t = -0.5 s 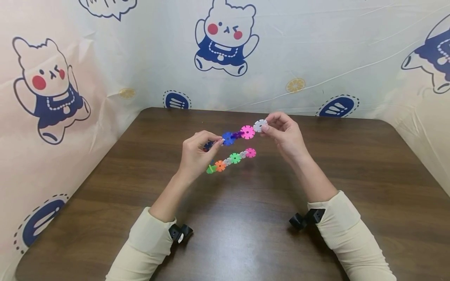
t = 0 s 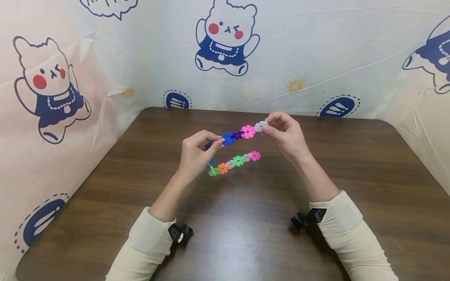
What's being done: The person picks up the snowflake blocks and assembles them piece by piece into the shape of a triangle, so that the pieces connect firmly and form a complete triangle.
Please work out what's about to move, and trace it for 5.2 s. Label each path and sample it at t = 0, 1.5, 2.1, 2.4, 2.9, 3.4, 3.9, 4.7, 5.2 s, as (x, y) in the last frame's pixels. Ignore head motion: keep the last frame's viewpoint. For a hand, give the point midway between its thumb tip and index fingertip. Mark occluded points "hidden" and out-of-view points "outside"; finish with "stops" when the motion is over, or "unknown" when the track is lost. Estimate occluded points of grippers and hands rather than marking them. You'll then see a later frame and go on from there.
left hand: (216, 141) (208, 132) (201, 125) (203, 127) (206, 129) (211, 131) (213, 133) (219, 127) (233, 119)
right hand: (258, 125) (262, 131) (255, 136) (253, 133) (247, 128) (243, 127) (244, 127) (249, 128) (243, 136)

